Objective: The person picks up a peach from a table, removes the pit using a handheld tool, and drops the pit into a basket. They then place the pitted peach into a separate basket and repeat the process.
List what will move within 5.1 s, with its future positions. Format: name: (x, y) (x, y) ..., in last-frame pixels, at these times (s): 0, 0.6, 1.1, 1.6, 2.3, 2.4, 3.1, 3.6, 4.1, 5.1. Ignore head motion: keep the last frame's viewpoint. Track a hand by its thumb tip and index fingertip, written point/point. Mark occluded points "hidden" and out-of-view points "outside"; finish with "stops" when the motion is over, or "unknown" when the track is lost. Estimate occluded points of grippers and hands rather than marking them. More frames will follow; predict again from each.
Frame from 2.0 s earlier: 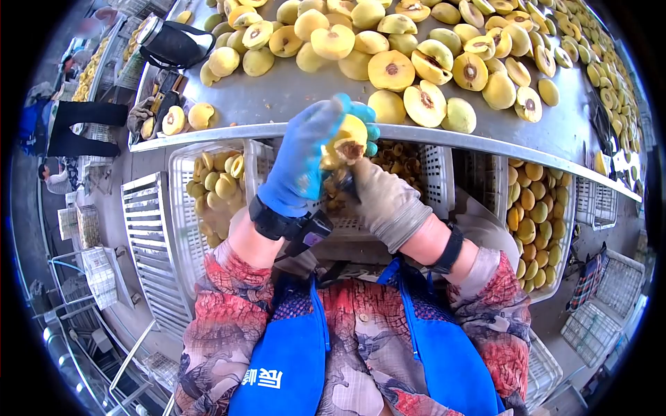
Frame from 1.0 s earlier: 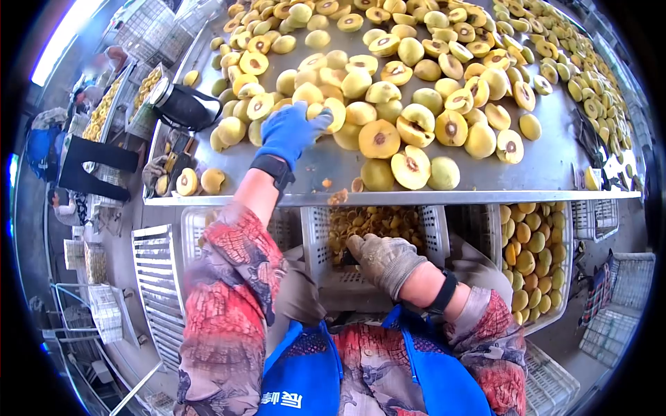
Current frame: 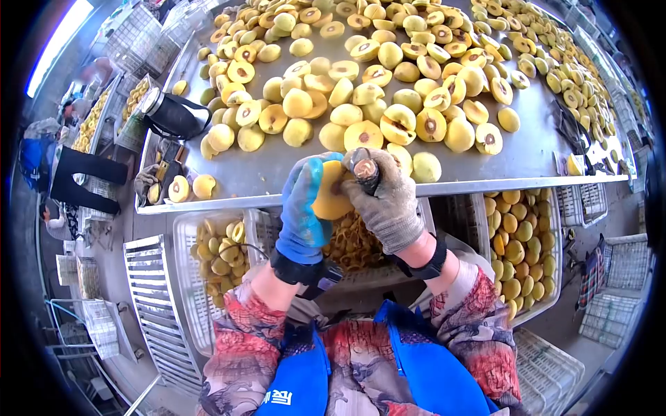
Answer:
black-handled pitting tool: (366, 175) (337, 198) (325, 212) (326, 233) (331, 242) (332, 243) (340, 233) (343, 242) (338, 258) (340, 283)
yellow peach half: (331, 190) (304, 188) (311, 201) (320, 210) (332, 211) (332, 211) (333, 206) (338, 206) (342, 220) (325, 244)
left hand: (313, 166)/(330, 157) (276, 166)/(306, 153) (297, 188)/(306, 167) (312, 204)/(320, 180) (325, 215)/(336, 186) (329, 210)/(340, 187) (332, 197)/(338, 175) (341, 223)/(339, 183) (348, 240)/(353, 201) (336, 279)/(351, 224)
right hand: (347, 185)/(355, 154) (328, 212)/(340, 191) (317, 227)/(328, 200) (313, 255)/(325, 226) (321, 260)/(330, 234) (323, 263)/(332, 236) (325, 253)/(330, 233) (327, 263)/(322, 248) (324, 284)/(324, 275) (329, 320)/(331, 311)

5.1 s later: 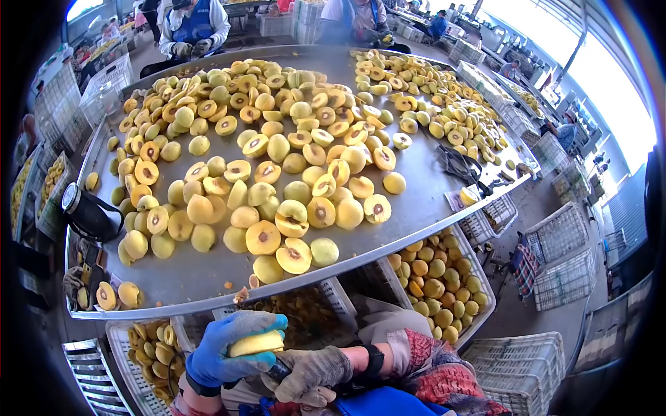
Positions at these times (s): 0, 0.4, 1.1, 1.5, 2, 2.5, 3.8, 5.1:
black-handled pitting tool: (279, 368) (273, 374) (220, 349) (233, 361) (246, 370) (255, 319) (238, 303) (244, 299)
yellow peach half: (256, 343) (254, 346) (193, 326) (108, 315) hidden hidden hidden hidden
yellow peach half: (200, 209) (200, 209) (200, 209) (200, 209) (200, 209) (202, 204) (224, 291) (230, 291)
left hand: (274, 367)/(271, 322) (259, 365)/(267, 318) (173, 328)/(186, 275) (78, 302)/(89, 273) (162, 311)/(145, 281) (214, 218)/(202, 192) (203, 278)/(219, 259) (211, 275)/(226, 264)
right hand: (282, 398)/(280, 391) (281, 403)/(279, 398) (211, 373)/(210, 344) (278, 349)/(276, 341) (251, 389)/(244, 366) (249, 339)/(248, 318) (234, 316)/(239, 298) (248, 311)/(251, 297)

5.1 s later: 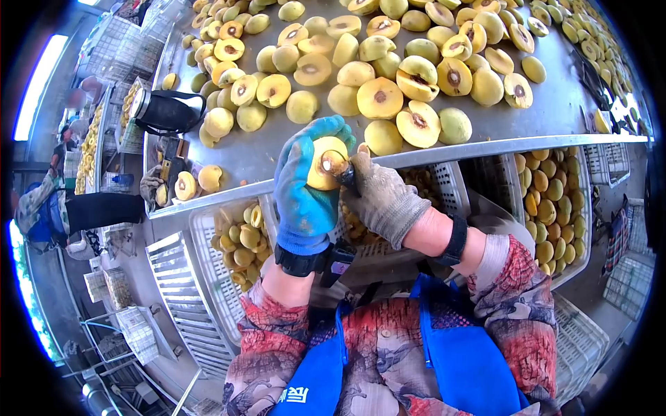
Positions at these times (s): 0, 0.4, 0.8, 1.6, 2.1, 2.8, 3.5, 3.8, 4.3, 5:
black-handled pitting tool: (347, 176) (341, 188) (337, 195) (339, 214) (339, 195) (355, 199) (367, 202) (365, 206) (345, 163) (383, 155)
yellow peach half: (328, 162) (334, 169) (338, 174) (331, 182) (329, 172) hidden hidden hidden hidden hidden
yellow peach half: (302, 106) (302, 106) (302, 106) (302, 106) (302, 106) (302, 106) (283, 118) (297, 149) (331, 146) (337, 158)
left hand: (301, 140)/(325, 124) (301, 148)/(326, 135) (302, 150)/(333, 138) (295, 154)/(345, 150) (300, 145)/(328, 139) (304, 114)/(285, 91) (256, 108)/(283, 96) (257, 133)/(296, 115) (309, 140)/(322, 128) (300, 144)/(338, 124)
right hand: (348, 191)/(355, 173) (332, 205)/(338, 172) (324, 217)/(338, 172) (342, 258)/(343, 256) (353, 199)/(352, 184) (381, 222)/(382, 218) (386, 204)/(379, 193) (376, 211)/(375, 195) (331, 194)/(342, 153) (359, 181)/(369, 150)

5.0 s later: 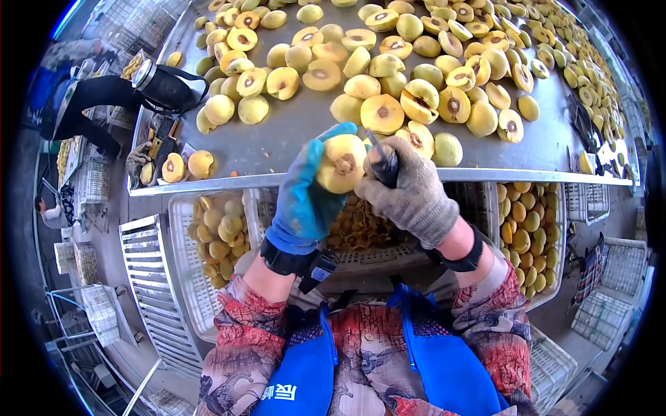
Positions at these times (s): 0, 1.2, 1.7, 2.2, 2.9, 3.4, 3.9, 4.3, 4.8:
black-handled pitting tool: (384, 166) (338, 181) (334, 187) (339, 200) (346, 210) (350, 213) (349, 203) (347, 221) (349, 227)
yellow peach half: (341, 163) (316, 176) (324, 184) (331, 190) (337, 189) (342, 184) (346, 168) (344, 186) (348, 193)
left hand: (312, 143)/(347, 131) (283, 141)/(317, 131) (300, 152)/(321, 143) (315, 154)/(336, 154) (337, 162)/(353, 153) (353, 165)/(360, 156) (346, 158)/(348, 137) (363, 184)/(363, 161) (369, 201)/(374, 175)
right hand: (359, 188)/(371, 160) (334, 192)/(348, 177) (335, 205)/(347, 183) (332, 217)/(343, 190) (336, 227)/(347, 200) (337, 232)/(346, 201) (334, 216)/(346, 194) (335, 245)/(340, 204) (335, 256)/(342, 203)

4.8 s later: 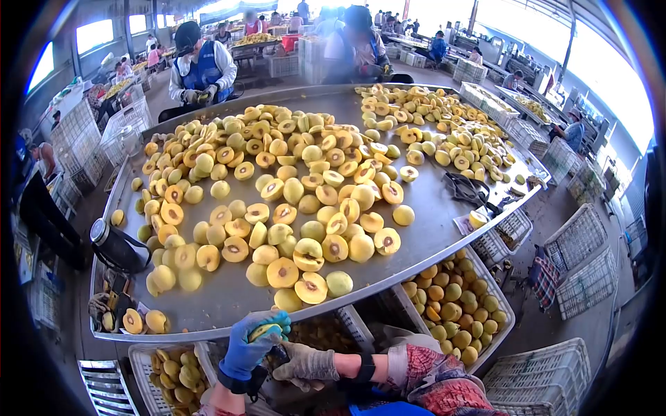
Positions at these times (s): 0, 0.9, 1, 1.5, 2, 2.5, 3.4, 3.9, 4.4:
black-handled pitting tool: (278, 355) (280, 353) (280, 353) (284, 360) (283, 363) (277, 352) (285, 337) (306, 360) (301, 356)
yellow peach half: (265, 332) (266, 329) (266, 330) (270, 336) (267, 340) (264, 333) (244, 322) hidden hidden
left hand: (279, 334)/(279, 317) (278, 325)/(274, 310) (280, 328)/(277, 312) (284, 338)/(288, 323) (281, 342)/(288, 324) (270, 327)/(280, 313) (225, 299)/(245, 295) (203, 313)/(200, 295) (289, 277)/(288, 251)
right hand: (273, 374)/(270, 340) (273, 370)/(271, 358) (274, 371)/(273, 357) (279, 381)/(275, 371) (281, 383)/(283, 380) (278, 374)/(280, 370) (295, 338)/(294, 331) (317, 358)/(316, 355) (313, 351)/(312, 350)

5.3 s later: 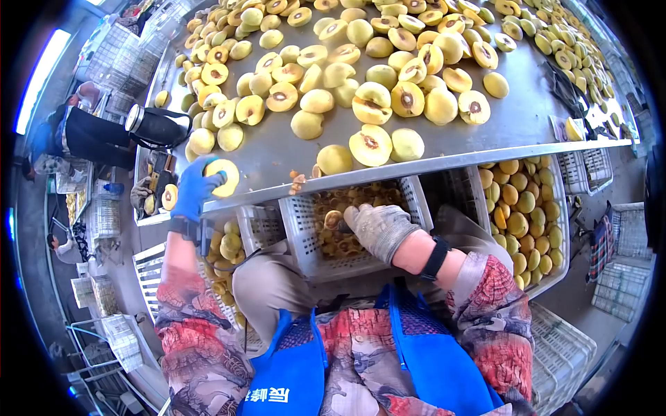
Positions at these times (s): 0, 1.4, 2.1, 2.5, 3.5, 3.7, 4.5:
black-handled pitting tool: (344, 224) (335, 228) (321, 187) (306, 168) (306, 187) (304, 191) (308, 214)
yellow peach half: (335, 160) (332, 149) (279, 164) (293, 185) (277, 183) (281, 185) (289, 197)
left hand: (222, 176)/(216, 161) (347, 166)/(343, 139) (247, 141)/(286, 132) (265, 154)/(306, 156) (252, 162)/(277, 145) (251, 164)/(281, 148) (273, 172)/(298, 165)
right hand: (359, 223)/(359, 218) (351, 229)/(349, 222) (314, 208)/(323, 177) (304, 179)/(300, 153) (305, 199)/(313, 177) (308, 200)/(315, 187) (302, 234)/(310, 205)

